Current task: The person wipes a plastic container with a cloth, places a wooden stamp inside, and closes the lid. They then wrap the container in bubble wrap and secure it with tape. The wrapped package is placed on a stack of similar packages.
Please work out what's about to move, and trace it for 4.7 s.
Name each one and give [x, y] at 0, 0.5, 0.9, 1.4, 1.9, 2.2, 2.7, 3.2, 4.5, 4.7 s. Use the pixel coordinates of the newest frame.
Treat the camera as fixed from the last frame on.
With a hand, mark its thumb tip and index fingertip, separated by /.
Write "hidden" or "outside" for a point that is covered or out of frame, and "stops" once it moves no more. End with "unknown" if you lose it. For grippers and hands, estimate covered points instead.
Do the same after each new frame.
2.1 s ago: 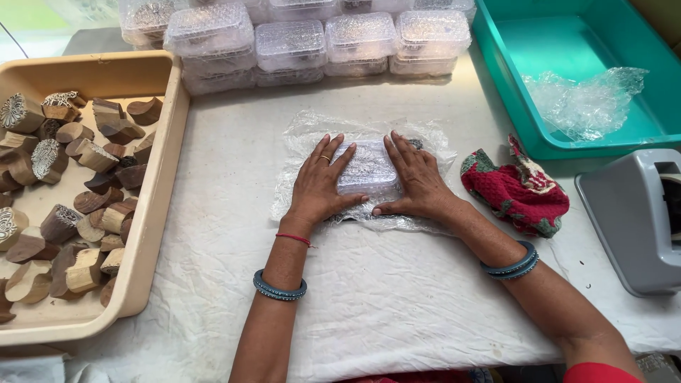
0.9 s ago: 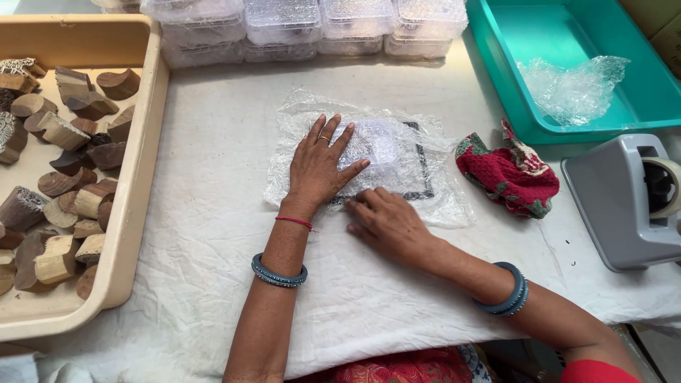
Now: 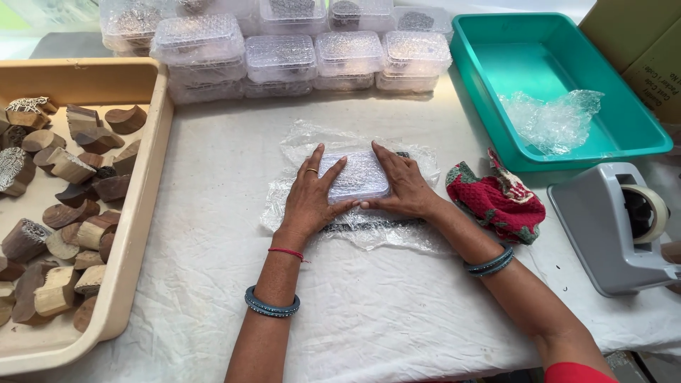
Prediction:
clear plastic container with lid: [353, 176] [356, 176] [353, 178] [357, 177] [365, 173] [365, 173] [365, 171] [370, 177] [362, 173] [364, 174]
bubble wrap sheet: [356, 188] [356, 188] [355, 193] [362, 191] [365, 179] [362, 179] [350, 177] [364, 174] stops
left hand: [360, 207]/[346, 158] [353, 213]/[337, 150] [350, 213]/[318, 142] [347, 194]/[315, 142] [299, 154]/[287, 158] [295, 186]/[277, 157] [285, 182]/[281, 160] [352, 169]/[323, 146] [370, 197]/[371, 172] [370, 205]/[365, 171]
right hand: [362, 207]/[374, 143] [395, 194]/[404, 140] [366, 212]/[370, 145] [372, 192]/[387, 133] [402, 144]/[396, 147] [421, 135]/[419, 127] [381, 225]/[370, 184] [399, 157]/[398, 155] [374, 174]/[374, 169] [376, 175]/[376, 172]

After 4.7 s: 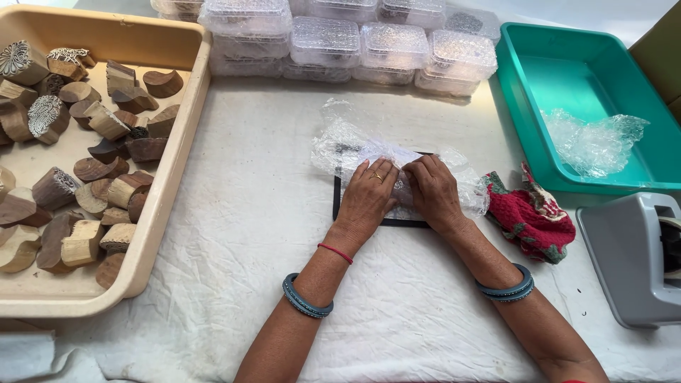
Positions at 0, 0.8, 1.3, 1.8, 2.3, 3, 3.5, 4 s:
clear plastic container with lid: [392, 170] [382, 176] [379, 178] [388, 179] stops
bubble wrap sheet: [392, 166] [399, 175] [384, 177] [392, 177] stops
left hand: [395, 202]/[395, 168] [339, 150]/[350, 153] [314, 173]/[312, 153] [383, 206]/[391, 174] [383, 205]/[393, 176] stops
right hand: [407, 173]/[407, 169] [398, 183]/[402, 180] [383, 203]/[396, 185] [431, 174]/[432, 151] [474, 162]/[471, 143] [499, 176]/[489, 174] [458, 183]/[439, 150] [451, 208]/[441, 196]

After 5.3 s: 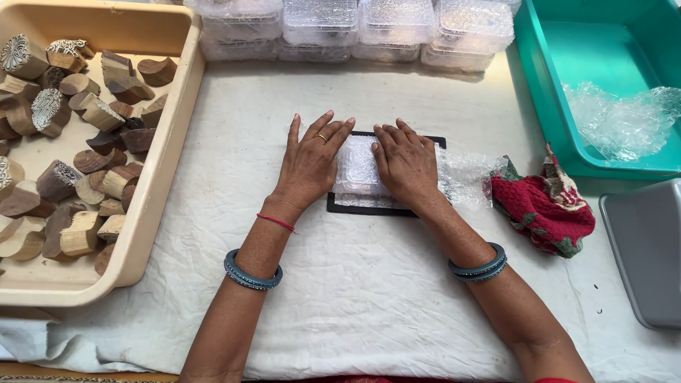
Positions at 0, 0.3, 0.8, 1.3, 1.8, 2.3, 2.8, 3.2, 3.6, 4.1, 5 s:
clear plastic container with lid: [375, 167] [375, 168] [372, 169] [388, 173] [388, 170] [394, 169] [392, 168] [393, 164] [392, 167] [388, 162] [385, 165]
bubble wrap sheet: [378, 168] [378, 169] [377, 171] [388, 171] [388, 169] [391, 167] [391, 167] [391, 163] [389, 166] [385, 161] [382, 165]
left hand: [327, 159]/[353, 120] [336, 147]/[342, 151] [324, 165]/[334, 150] [378, 194]/[374, 162] [381, 192]/[382, 164] [380, 191]/[393, 173] [377, 190]/[389, 172] [375, 188]/[384, 171] [375, 189]/[385, 172] [368, 189]/[377, 171] [372, 184]/[381, 169]
right hand: [375, 146]/[378, 127] [375, 147]/[378, 130] [373, 147]/[376, 130] [389, 166]/[388, 135] [428, 187]/[428, 148] [437, 207]/[442, 169] outside outside outside outside outside

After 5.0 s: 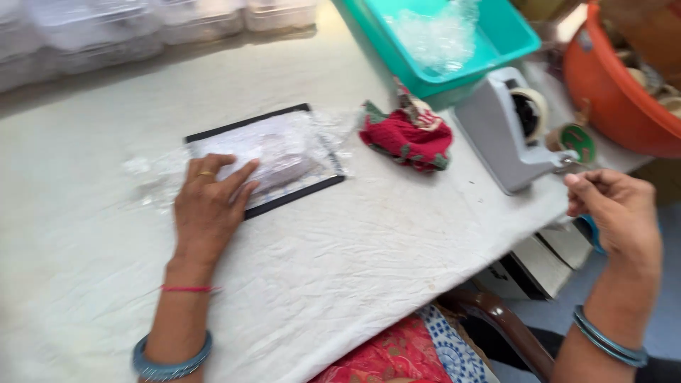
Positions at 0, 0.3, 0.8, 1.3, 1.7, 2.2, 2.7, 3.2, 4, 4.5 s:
piece of clear tape: [570, 170] [356, 155] [268, 152] [268, 155] [272, 160] hidden hidden hidden hidden hidden
left hand: [255, 183]/[258, 163] [266, 186]/[266, 166] [267, 186]/[265, 167] [267, 185]/[266, 167] [267, 186]/[264, 168] [267, 188]/[252, 156] [267, 191]/[258, 155] [323, 169]/[307, 129] [320, 146]/[313, 122] [317, 143]/[316, 117]
right hand: [567, 181]/[566, 187] [362, 158]/[363, 165] [266, 147]/[281, 157] [268, 151]/[279, 153] [277, 160]/[292, 153] [315, 193]/[297, 194] [327, 216]/[333, 210] [349, 160]/[335, 107] [380, 126]/[380, 115] [333, 153]/[325, 133]

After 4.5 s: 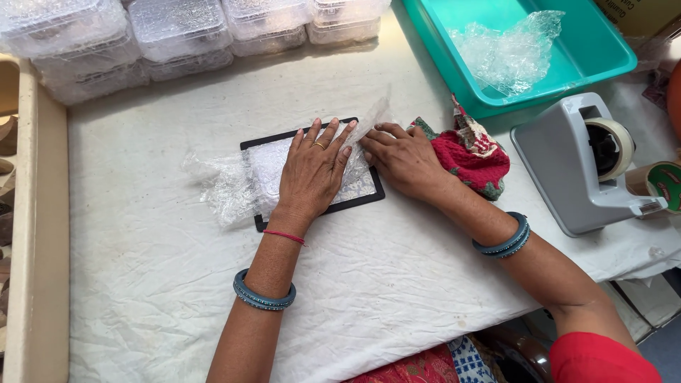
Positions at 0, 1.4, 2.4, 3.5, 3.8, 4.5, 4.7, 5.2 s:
red and green knitted cloth: [468, 157] [503, 149] [499, 153] stops
left hand: [352, 150]/[353, 124] [368, 176]/[365, 134] [367, 174]/[363, 134] [364, 174]/[366, 135] [364, 175]/[366, 135] [363, 175]/[365, 135] [364, 175]/[366, 134] [370, 182]/[369, 137]
right hand: [369, 160]/[362, 139] [410, 139]/[414, 124] [402, 122]/[393, 118] [403, 139]/[390, 127] [397, 140]/[391, 137] [397, 133]/[402, 121] [395, 121]/[396, 125] [404, 116]/[397, 114]

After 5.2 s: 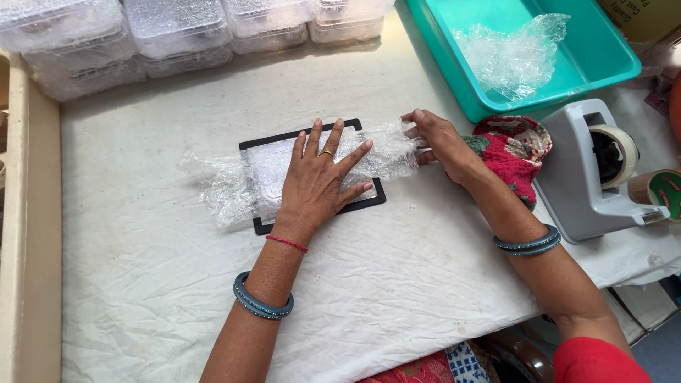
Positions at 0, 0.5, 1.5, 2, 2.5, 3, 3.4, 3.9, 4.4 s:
clear plastic container with lid: [304, 170] [311, 173] [297, 178] [284, 182] [298, 186] [305, 184] [301, 187] [285, 189] [291, 189]
bubble wrap sheet: [304, 171] [312, 173] [296, 177] [276, 183] [284, 189] [291, 185] [287, 188] [274, 189] [280, 189]
left hand: [373, 188]/[373, 143] [360, 167]/[363, 143] [346, 207]/[335, 172] [309, 196]/[276, 140] [291, 172]/[258, 136] [271, 175]/[241, 128] [268, 176]/[238, 128] [260, 179]/[246, 144] [298, 211]/[287, 180]
right hand: [409, 121]/[402, 119] [395, 158]/[399, 129] [366, 142]/[366, 136] [318, 158]/[327, 145] [289, 227]/[297, 174] [334, 151]/[329, 142] [322, 152]/[322, 140] [302, 182]/[292, 167] [312, 171]/[298, 150]

